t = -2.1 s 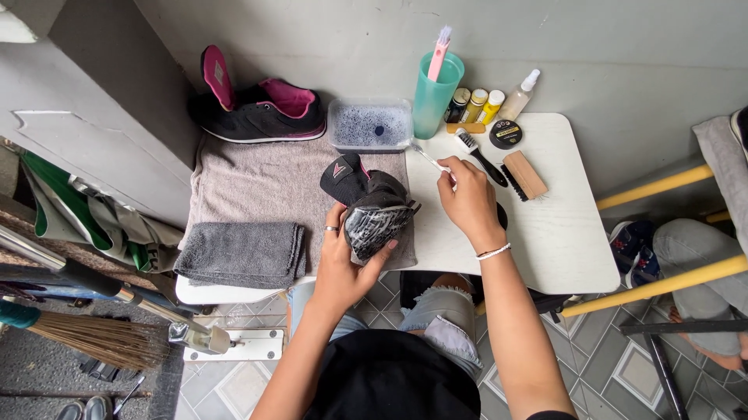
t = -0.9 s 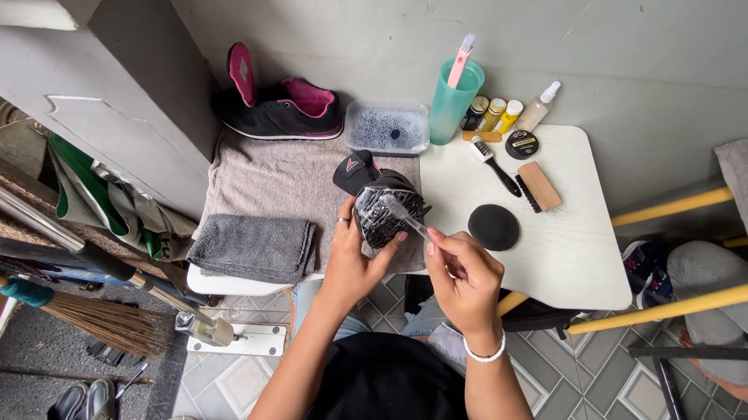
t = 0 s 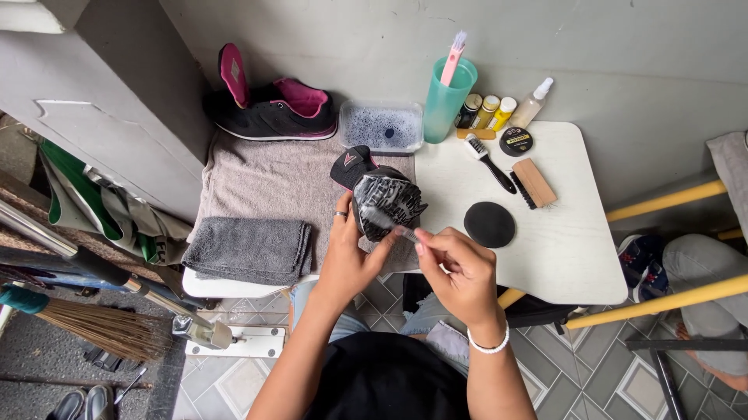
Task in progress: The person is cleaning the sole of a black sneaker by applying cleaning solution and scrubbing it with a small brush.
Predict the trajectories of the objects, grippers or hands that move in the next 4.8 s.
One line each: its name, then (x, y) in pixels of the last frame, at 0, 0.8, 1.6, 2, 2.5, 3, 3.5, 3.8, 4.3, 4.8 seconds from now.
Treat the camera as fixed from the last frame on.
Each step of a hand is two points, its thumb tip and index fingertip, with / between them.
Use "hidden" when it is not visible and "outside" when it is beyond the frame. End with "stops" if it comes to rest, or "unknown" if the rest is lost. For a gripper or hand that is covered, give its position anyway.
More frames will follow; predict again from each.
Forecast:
clear-handled toothbrush: (403, 231) (414, 220) (416, 214) (413, 213) (419, 226) (417, 227) (409, 218) (404, 214) (396, 225) (405, 204)
right hand: (421, 240)/(413, 236) (428, 233)/(421, 225) (433, 230)/(426, 228) (433, 231)/(426, 229) (434, 239)/(427, 237) (436, 239)/(434, 248) (425, 233)/(418, 233) (419, 232)/(413, 232) (405, 240)/(402, 238) (412, 217)/(409, 215)

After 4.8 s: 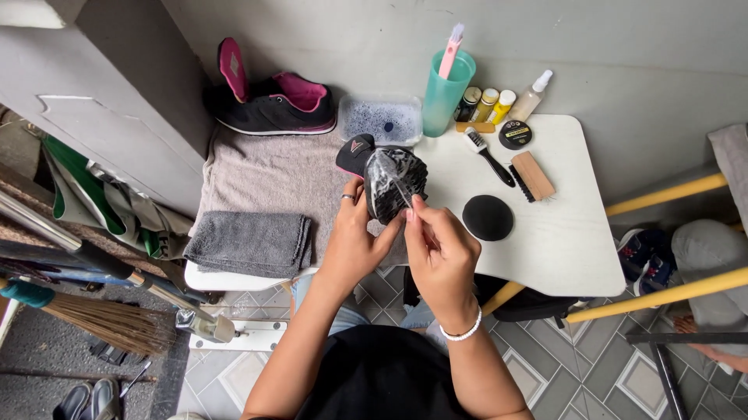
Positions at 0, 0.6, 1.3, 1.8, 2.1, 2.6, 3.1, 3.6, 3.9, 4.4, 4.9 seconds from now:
black sneaker with soapy sole: (390, 180) (387, 178) (385, 182) (390, 188) (386, 185) (386, 190) (389, 192) (386, 195) (378, 214) (375, 237) (379, 186)
clear-handled toothbrush: (406, 196) (406, 200) (407, 204) (414, 198) (408, 206) (418, 207) (423, 207) (427, 210) (421, 206) (428, 223) (447, 194)
left hand: (403, 214)/(388, 183) (401, 213)/(384, 182) (399, 214)/(385, 184) (404, 221)/(390, 188) (403, 219)/(386, 184) (402, 224)/(386, 190) (402, 225)/(386, 192) (400, 229)/(383, 194) (391, 241)/(373, 205) (385, 268)/(372, 237) (391, 223)/(379, 192)
right hand: (413, 209)/(409, 207) (416, 219)/(414, 217) (417, 221)/(414, 218) (422, 215)/(421, 212) (417, 222)/(414, 220) (427, 224)/(422, 224) (428, 226)/(428, 222) (435, 230)/(433, 224) (429, 226)/(428, 219) (434, 241)/(432, 230) (453, 216)/(454, 201)

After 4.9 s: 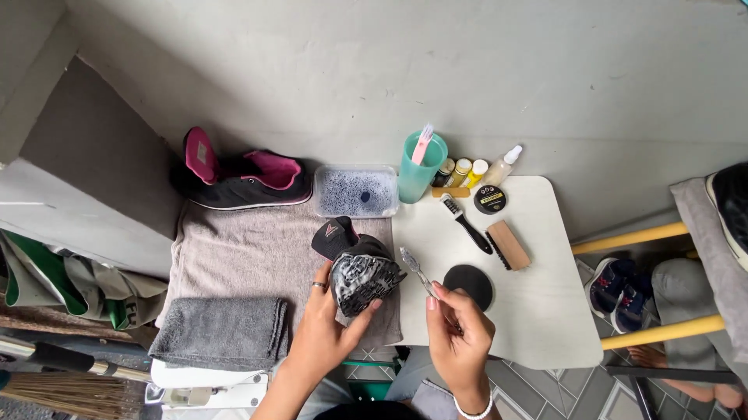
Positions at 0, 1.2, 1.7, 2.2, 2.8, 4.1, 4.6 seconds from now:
black sneaker with soapy sole: (361, 272) (375, 244) (375, 243) (380, 239) stops
clear-handled toothbrush: (425, 281) (406, 257) (400, 262) (405, 251) (413, 248) (414, 244) (403, 252)
left hand: (374, 308)/(362, 277) (388, 278)/(372, 246) (388, 276)/(372, 243) (391, 270)/(374, 237) (391, 268)/(374, 235) (394, 266)/(375, 227) (394, 267)/(376, 233)
right hand: (432, 303)/(433, 288) (415, 275)/(414, 271) (409, 278)/(408, 272) (417, 267)/(415, 260) (420, 265)/(419, 261) (421, 260)/(420, 260) (414, 267)/(413, 263)

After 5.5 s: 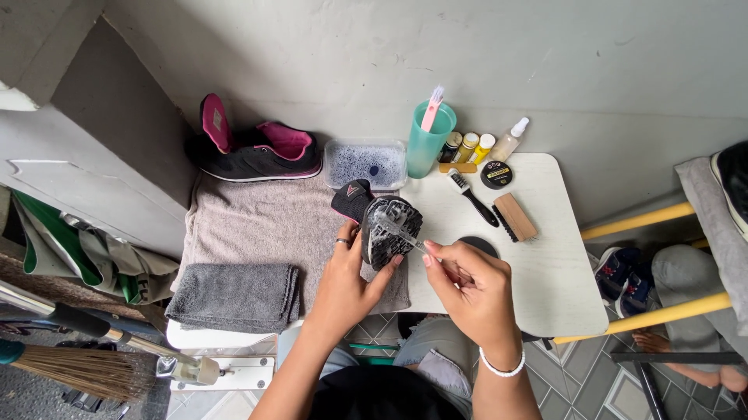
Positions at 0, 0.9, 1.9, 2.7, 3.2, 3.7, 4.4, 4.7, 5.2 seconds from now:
right hand: (428, 258)/(429, 258) (440, 248)/(436, 253) (437, 253)/(435, 259) (435, 259)/(431, 255) (437, 259)/(433, 256) (430, 258)/(428, 255) (437, 257)/(433, 254) stops

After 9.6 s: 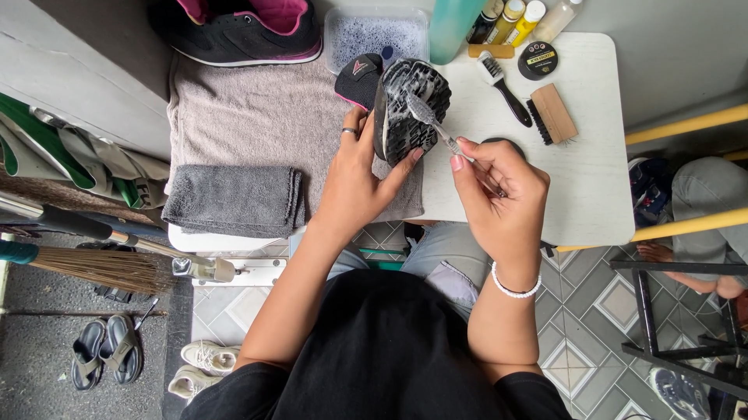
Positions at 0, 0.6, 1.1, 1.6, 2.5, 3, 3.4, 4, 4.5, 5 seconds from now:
clear-handled toothbrush: (446, 136) (449, 139) (458, 136) (439, 126) (423, 135) (425, 125) (430, 115) (453, 98) stops
right hand: (461, 156)/(457, 150) (463, 158)/(461, 150) (472, 154)/(469, 143) (455, 141)/(453, 145) (436, 144)/(436, 147) (442, 132)/(440, 135) (447, 123)/(444, 126) (467, 115)/(461, 115) stops

